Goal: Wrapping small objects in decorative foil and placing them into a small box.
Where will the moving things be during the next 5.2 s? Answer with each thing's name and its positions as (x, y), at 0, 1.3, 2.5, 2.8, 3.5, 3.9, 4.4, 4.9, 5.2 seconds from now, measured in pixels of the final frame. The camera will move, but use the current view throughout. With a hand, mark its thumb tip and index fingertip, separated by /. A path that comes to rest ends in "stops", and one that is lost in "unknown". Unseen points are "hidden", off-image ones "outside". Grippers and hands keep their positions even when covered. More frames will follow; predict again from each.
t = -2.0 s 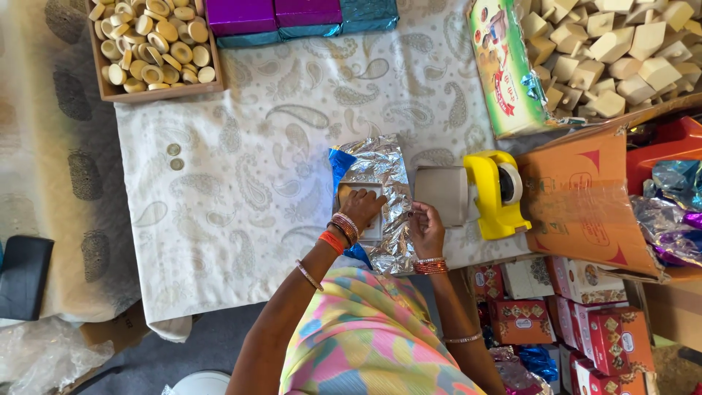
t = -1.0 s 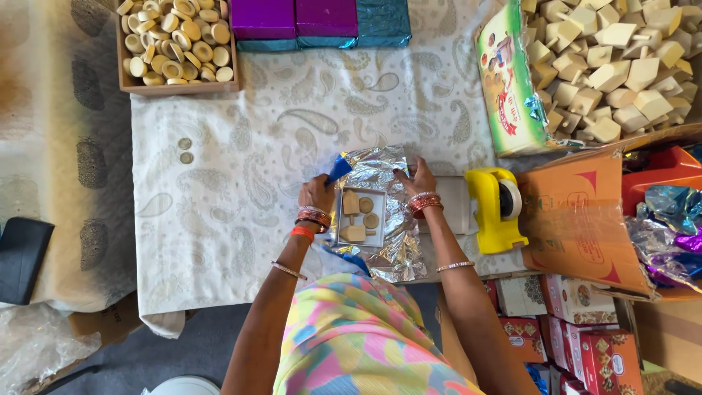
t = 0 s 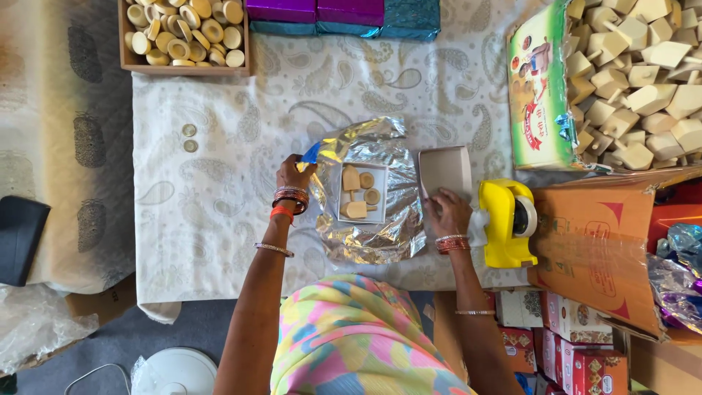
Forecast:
white and pink printed box lid: (445, 176) (450, 156) (377, 192) (379, 194) (379, 194) (378, 194) (382, 201) (380, 198) (388, 197)
left hand: (315, 165)/(303, 160) (307, 166)/(306, 171) (317, 168)/(298, 159) (355, 188)/(357, 178) (357, 203)/(348, 180) (351, 203)/(346, 182) (359, 199)/(346, 172) (362, 192)/(341, 167) (347, 177)/(343, 172)
right hand: (426, 203)/(436, 194) (463, 193)/(452, 185) (389, 215)/(401, 212) (388, 215)/(397, 213) (392, 217)/(395, 214) (390, 217)/(394, 214) (383, 213)/(396, 189) (389, 208)/(393, 187) (389, 210)/(401, 184)

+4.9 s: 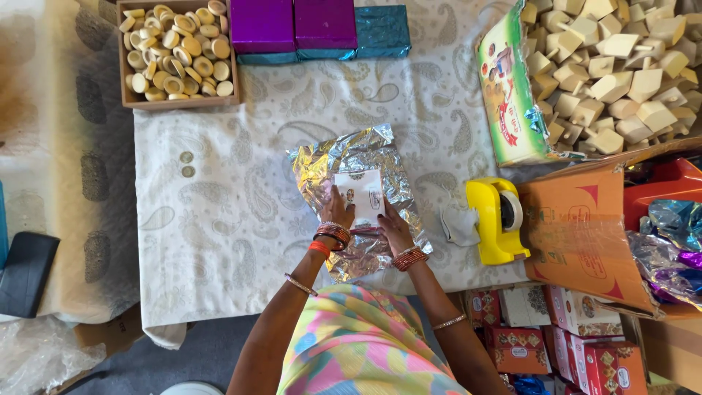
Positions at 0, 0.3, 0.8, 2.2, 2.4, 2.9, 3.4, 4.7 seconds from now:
small white box base holding wooden pieces: hidden hidden (383, 170) (354, 197) (354, 197) stops
white and pink printed box lid: (359, 199) (365, 196) (378, 171) hidden hidden hidden hidden hidden
left hand: (353, 205)/(331, 183) (337, 192)/(332, 188) (332, 186)/(329, 188) (339, 197)/(328, 182) (337, 200)/(321, 172) (321, 229)/(291, 213) (304, 235)/(288, 221) (303, 235)/(289, 221)
right hand: (379, 218)/(381, 197) (378, 218)/(388, 193) (383, 197)/(413, 177) (370, 204)/(378, 183) (369, 207)/(374, 183) (410, 206)/(426, 192) (402, 224)/(414, 211) (346, 199)/(324, 216)

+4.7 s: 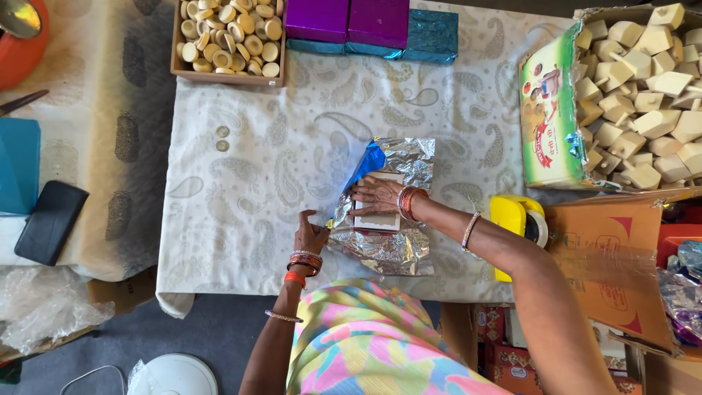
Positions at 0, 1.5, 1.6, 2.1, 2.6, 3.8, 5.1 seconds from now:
right hand: (373, 199)/(350, 213) (339, 202)/(330, 197) (337, 201)/(333, 200) (337, 197)/(338, 202) (335, 191)/(332, 196) (333, 202)/(333, 201) (345, 216)/(336, 210)

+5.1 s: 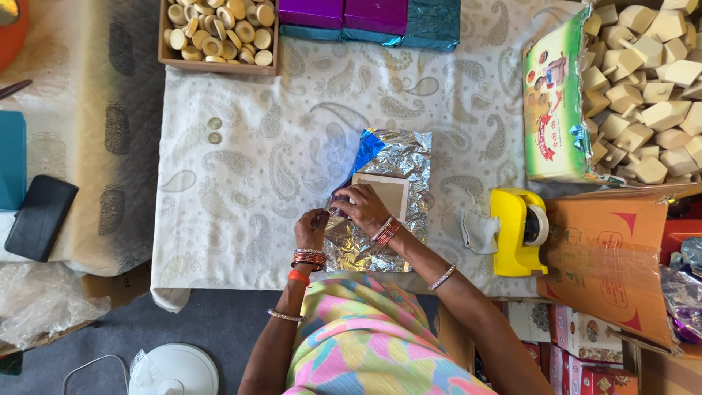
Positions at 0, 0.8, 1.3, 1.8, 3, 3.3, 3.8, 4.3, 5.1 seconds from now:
blue and silver foil sheet: (381, 202) (379, 201) (378, 200) (376, 200) (381, 205) (381, 220) (379, 218) (378, 220) (385, 222)
left hand: (327, 214)/(323, 212) (328, 214)/(325, 211) (322, 212)/(318, 208) (330, 167)/(321, 151) (335, 138)/(343, 133) (336, 161)/(339, 160) (360, 175)/(320, 138) (298, 191)/(293, 159) (366, 198)/(371, 195)
right hand: (343, 210)/(335, 204) (333, 199)/(328, 199) (343, 168)/(346, 163) (463, 147)/(462, 150) (443, 125)/(426, 142) (448, 153)/(430, 165) (448, 173)/(431, 180) (444, 174)/(428, 180) (449, 180)/(433, 183)

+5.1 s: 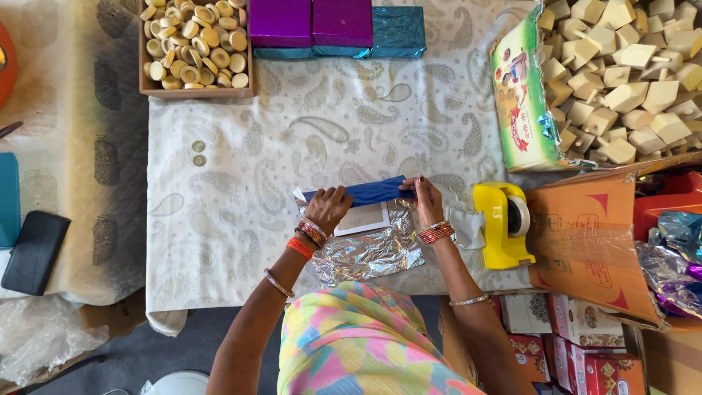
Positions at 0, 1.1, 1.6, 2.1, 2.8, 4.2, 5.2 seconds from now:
blue and silver foil sheet: (363, 225) (356, 224) (355, 224) (358, 222) (358, 222) (357, 218) (352, 215)
left hand: (343, 204)/(347, 200) (340, 230)/(348, 217) (338, 209)/(341, 198) (309, 220)/(322, 207) (349, 218)/(359, 211) (371, 241)/(359, 221) (340, 221)/(337, 220)
right hand: (421, 177)/(407, 182) (379, 195)/(361, 194) (378, 196)/(364, 195) (379, 197)/(364, 198) (383, 197)/(368, 196) (399, 227)/(381, 217) (389, 203)/(377, 197)

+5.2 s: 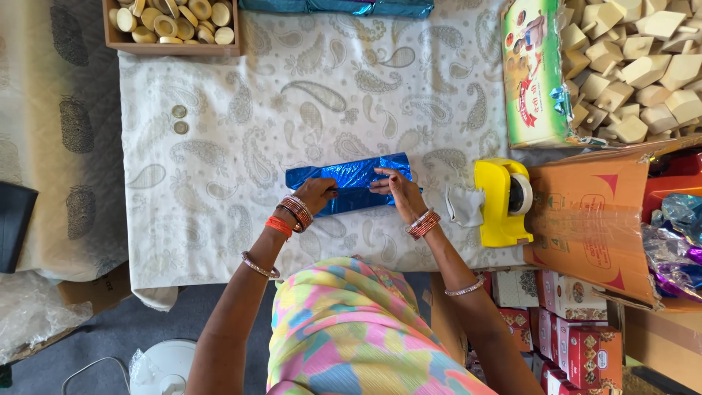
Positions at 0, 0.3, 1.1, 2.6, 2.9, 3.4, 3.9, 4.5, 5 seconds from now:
blue and silver foil sheet: (350, 187) (350, 185) (348, 184) (351, 187) (352, 188) (353, 189) (353, 188) (356, 206) (351, 200)
left hand: (336, 193)/(333, 191) (334, 190)/(331, 189) (325, 183)/(317, 181) (348, 189)/(345, 183) (348, 191)/(348, 183) (347, 188)/(349, 181) (348, 188)/(344, 183) (371, 197)/(348, 184) (362, 223)/(364, 216)
right hand: (392, 176)/(378, 169) (384, 172)/(373, 164) (376, 156)/(370, 161) (378, 159)/(371, 165) (387, 159)/(376, 164) (367, 156)/(364, 157) (359, 159)/(362, 159) (359, 163)/(361, 165) (360, 163)/(361, 166)

